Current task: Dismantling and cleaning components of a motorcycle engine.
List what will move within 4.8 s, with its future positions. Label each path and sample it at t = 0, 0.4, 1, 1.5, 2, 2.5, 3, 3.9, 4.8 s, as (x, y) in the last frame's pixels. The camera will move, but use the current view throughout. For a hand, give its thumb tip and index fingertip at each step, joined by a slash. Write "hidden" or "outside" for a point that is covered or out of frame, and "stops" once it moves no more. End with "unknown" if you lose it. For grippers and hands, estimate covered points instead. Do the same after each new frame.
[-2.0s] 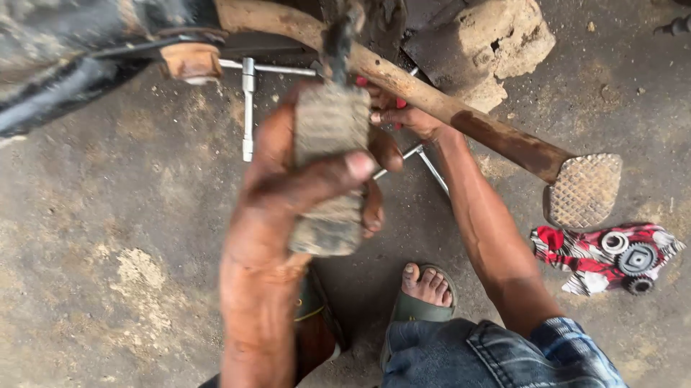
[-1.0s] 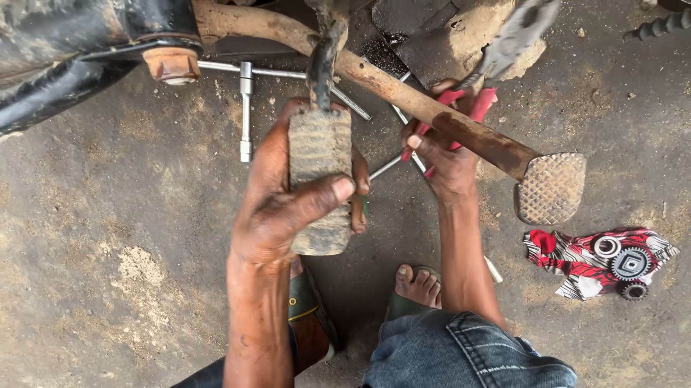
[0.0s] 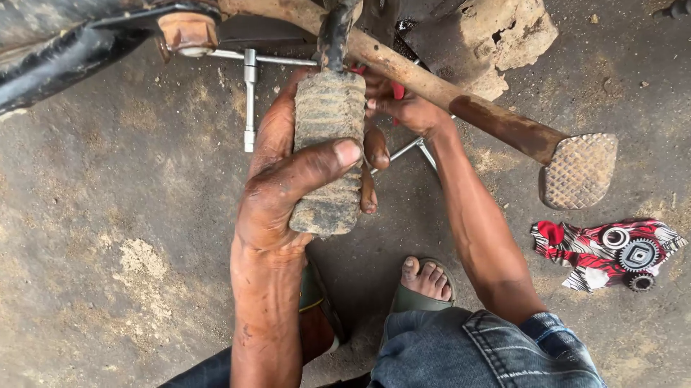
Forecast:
red-handled pliers: (383, 73) (387, 82) (372, 77) (357, 62) (372, 73) (390, 48) (403, 94) (383, 82) hidden
left hand: (348, 157)/(356, 87) (341, 154)/(349, 89) (340, 153)/(347, 81) (336, 152)/(346, 78) (336, 152)/(349, 75) (334, 157)/(336, 67) (337, 150)/(340, 64) (335, 148)/(343, 70) (334, 146)/(329, 70)
right hand: (375, 109)/(365, 75) (369, 109)/(364, 85) (360, 99)/(359, 80) (358, 94)/(349, 67) (367, 101)/(350, 65) (371, 51)/(371, 31) (406, 146)/(367, 90) (360, 91)/(353, 79) (363, 59)/(359, 48)

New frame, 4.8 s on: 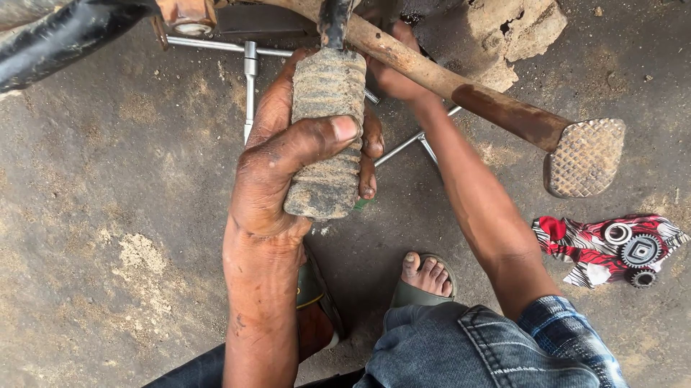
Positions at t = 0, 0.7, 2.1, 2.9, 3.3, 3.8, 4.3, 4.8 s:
metal footrest bar with ribbed rubber pegs: (328, 112) (322, 110) (323, 115) (327, 106) (325, 104) (344, 129) (334, 118) (345, 114)
red-handled pliers: hidden (376, 72) outside (383, 163) stops
left hand: (333, 125)/(328, 48) (327, 130)/(333, 46) (334, 136)/(349, 64) (340, 126)/(350, 50) (337, 129)/(347, 54) (361, 138)/(368, 62) (346, 123)/(366, 61) (363, 128)/(379, 50)
right hand: (362, 46)/(358, 33) (364, 101)/(362, 73) (362, 8)/outside outside outside outside outside outside

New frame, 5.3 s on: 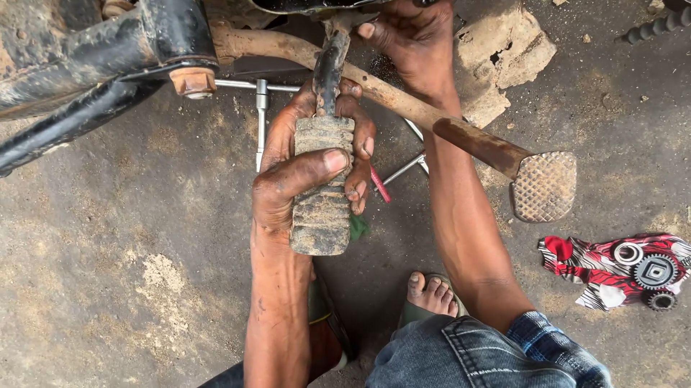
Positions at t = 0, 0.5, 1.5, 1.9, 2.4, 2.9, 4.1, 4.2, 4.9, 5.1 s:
metal footrest bar with ribbed rubber pegs: (324, 149) (321, 146) (319, 144) (318, 142) (319, 141) (323, 140) (317, 144) (318, 145) (331, 147) (345, 141)
dark metal bolt: hidden hidden (371, 19) (372, 20) (372, 22) (376, 18) hidden hidden (398, 42) (404, 48)
left hand: (336, 162)/(353, 96) (333, 158)/(352, 92) (330, 154)/(350, 91) (328, 154)/(349, 89) (330, 154)/(348, 89) (333, 153)/(354, 87) (331, 157)/(350, 92) (329, 159)/(349, 90) (340, 159)/(364, 92) (357, 144)/(379, 95)
right hand: (362, 29)/(368, 16) (363, 27)/(365, 18) (368, 32)/(369, 16) (364, 26)/(369, 13) (363, 27)/(374, 19) (369, 23)/outside (364, 37)/(385, 25) (364, 32)/(376, 21) (382, 51)/(388, 30) (406, 66)/(402, 51)

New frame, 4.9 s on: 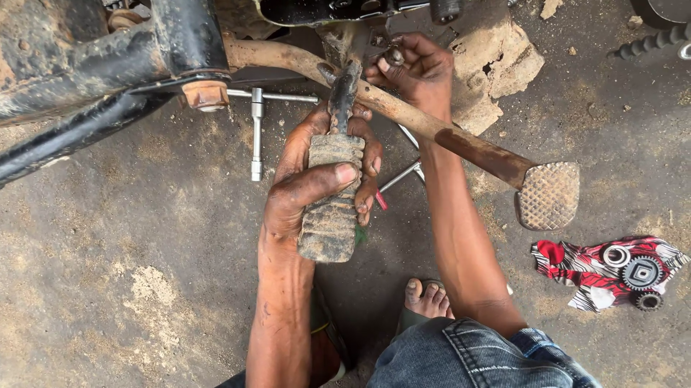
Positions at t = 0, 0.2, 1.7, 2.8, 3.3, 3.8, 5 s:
metal footrest bar with ribbed rubber pegs: (335, 160) (350, 156) (541, 69) outside outside outside outside
torn oil-stained cardboard piece: (494, 63) (494, 63) (494, 63) (494, 63) (494, 63) (494, 63) (525, 48)
small silver washer: hidden hidden hidden (492, 77) (492, 77) (471, 81) hidden
left hand: (346, 172)/(365, 107) (361, 158)/(380, 109) (362, 116)/(378, 117) (438, 115)/(444, 105) (457, 94)/(475, 69) (454, 84)/(467, 69) (498, 28)/(491, 41)
right hand: (377, 66)/(383, 45) (401, 80)/(396, 66) (552, 3)/(530, 17) (668, 344)/(633, 344) outside outside (592, 274)/(607, 262)

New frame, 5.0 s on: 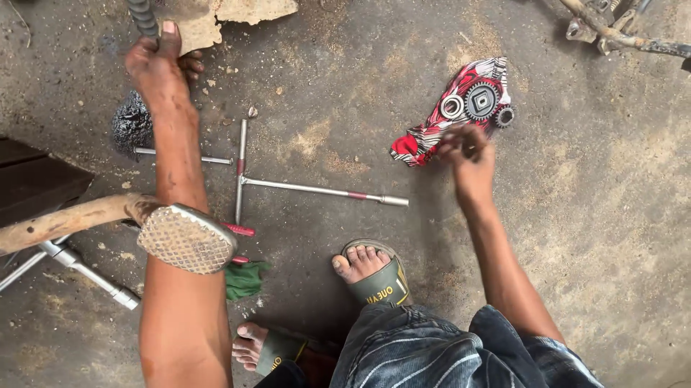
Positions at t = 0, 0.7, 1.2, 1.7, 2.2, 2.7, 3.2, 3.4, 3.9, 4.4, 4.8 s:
torn oil-stained cardboard piece: (221, 13) (374, 64) (370, 67) (380, 55) (630, 154) outside stops
green rag: (244, 280) (244, 280) (244, 280) (244, 280) (244, 280) (244, 280) (204, 290) (197, 284) (238, 272) (208, 368) (205, 377)
left hand: (169, 24)/(177, 41) (339, 105)/(321, 124) (291, 124)/(279, 110) (267, 123)/(257, 106) (448, 118)/(435, 98) (403, 113)/(387, 76) (210, 241)/(209, 233) (202, 241)/(204, 234) (173, 250)/(183, 240) outside/(163, 346) outside
right hand: (449, 151)/(450, 134) (427, 120)/(412, 110) (367, 146)/(390, 95) (429, 95)/(424, 69) (617, 197)/(624, 190) (434, 190)/(428, 173) (238, 342)/(226, 317) (228, 312)/(211, 307) (214, 291)/(214, 280) outside outside

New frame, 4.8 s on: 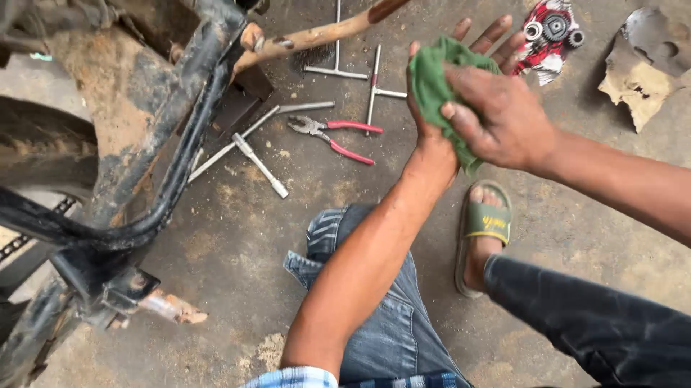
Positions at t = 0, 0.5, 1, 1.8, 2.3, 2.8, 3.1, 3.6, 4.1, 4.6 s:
green rag: (445, 88) (419, 82) (470, 62) (442, 107) (445, 93) (467, 90) (477, 94) (416, 38) (444, 83) (434, 146)
left hand: (414, 54)/(466, 33) (390, 58)/(461, 26) (442, 52)/(496, 49) (490, 116)/(478, 110) (470, 99)/(459, 79) (519, 138)/(506, 111) (541, 122)/(517, 102) (454, 67)/(438, 43) (422, 41)/(414, 22) (422, 56)/(433, 72)
right hand: (449, 117)/(439, 75) (426, 112)/(419, 66) (468, 23)/(477, 31) (438, 98)/(427, 93) (418, 70)/(425, 84) (469, 75)/(479, 84) (476, 94)/(496, 89) (444, 41)/(427, 56) (428, 64)/(431, 60) (430, 121)/(423, 99)

